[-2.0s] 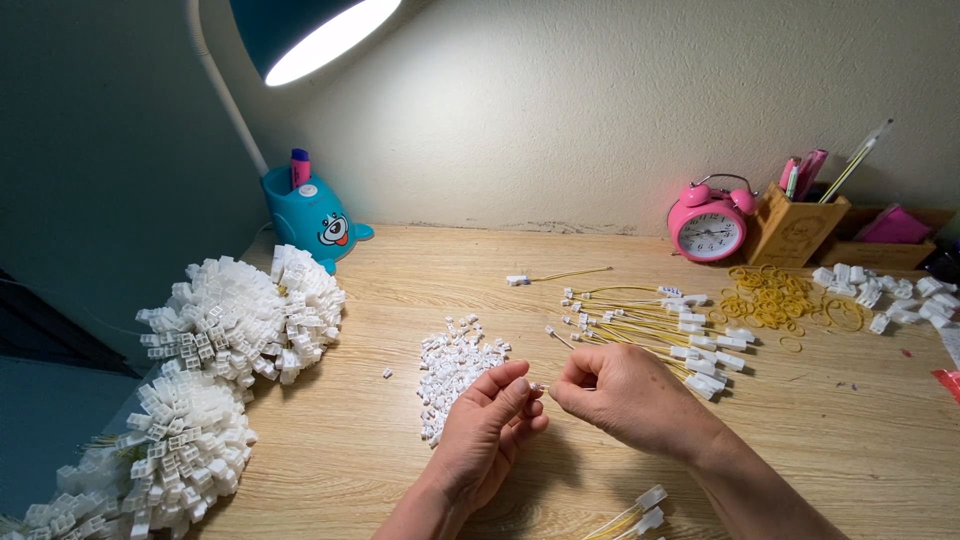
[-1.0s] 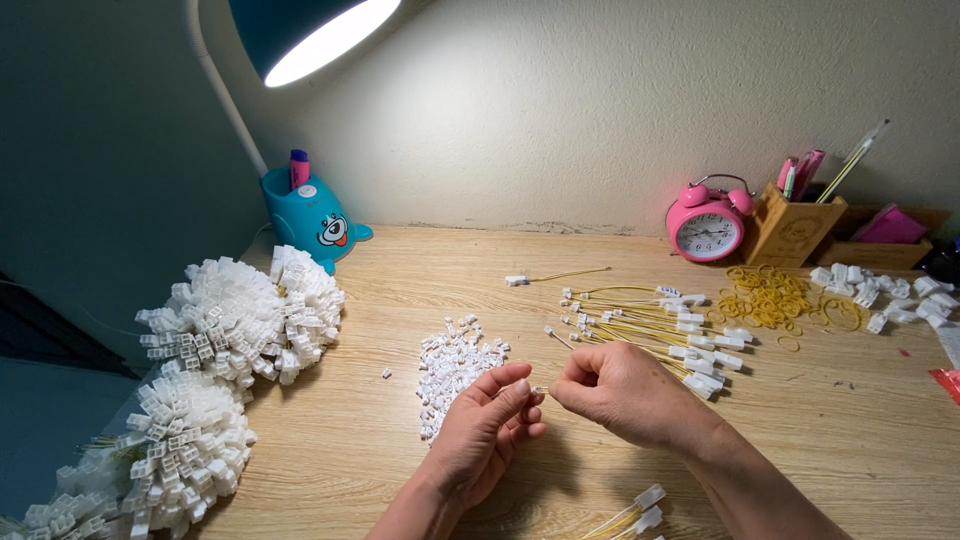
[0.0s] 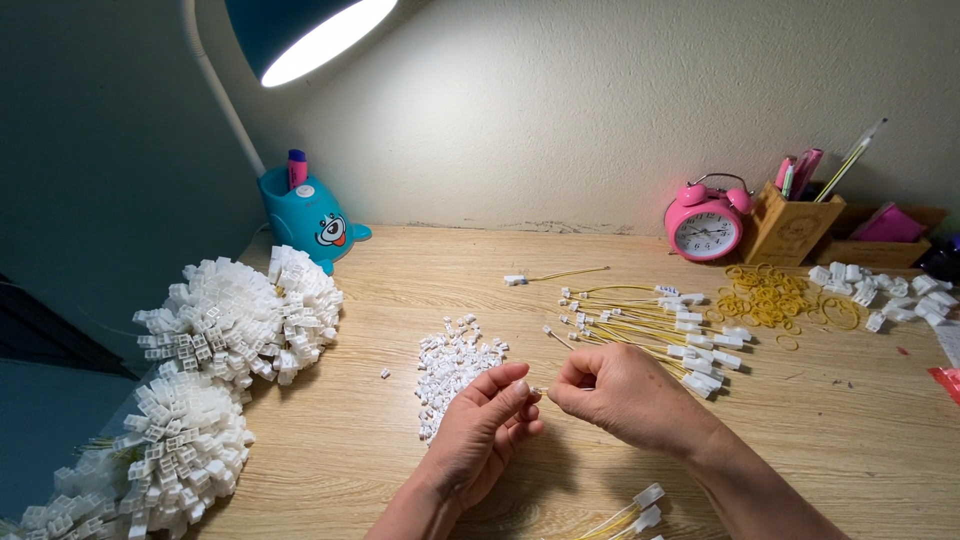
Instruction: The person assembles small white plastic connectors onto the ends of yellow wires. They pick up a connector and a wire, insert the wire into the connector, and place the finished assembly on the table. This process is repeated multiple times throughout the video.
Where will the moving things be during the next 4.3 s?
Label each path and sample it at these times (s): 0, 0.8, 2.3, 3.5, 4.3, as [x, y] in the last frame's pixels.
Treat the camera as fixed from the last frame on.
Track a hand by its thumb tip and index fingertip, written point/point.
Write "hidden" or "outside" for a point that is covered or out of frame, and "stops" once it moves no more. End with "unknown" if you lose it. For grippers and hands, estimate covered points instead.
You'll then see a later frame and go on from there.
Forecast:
small white plastic connector: [533, 390] [532, 389] [534, 388] [535, 390] [521, 366]
yellow wire with white plug: [546, 391] [546, 389] [543, 391] [541, 392] [588, 386]
right hand: [554, 392]/[570, 410] [554, 389]/[569, 406] [553, 392]/[566, 408] [542, 389]/[557, 407] [621, 361]/[617, 347]

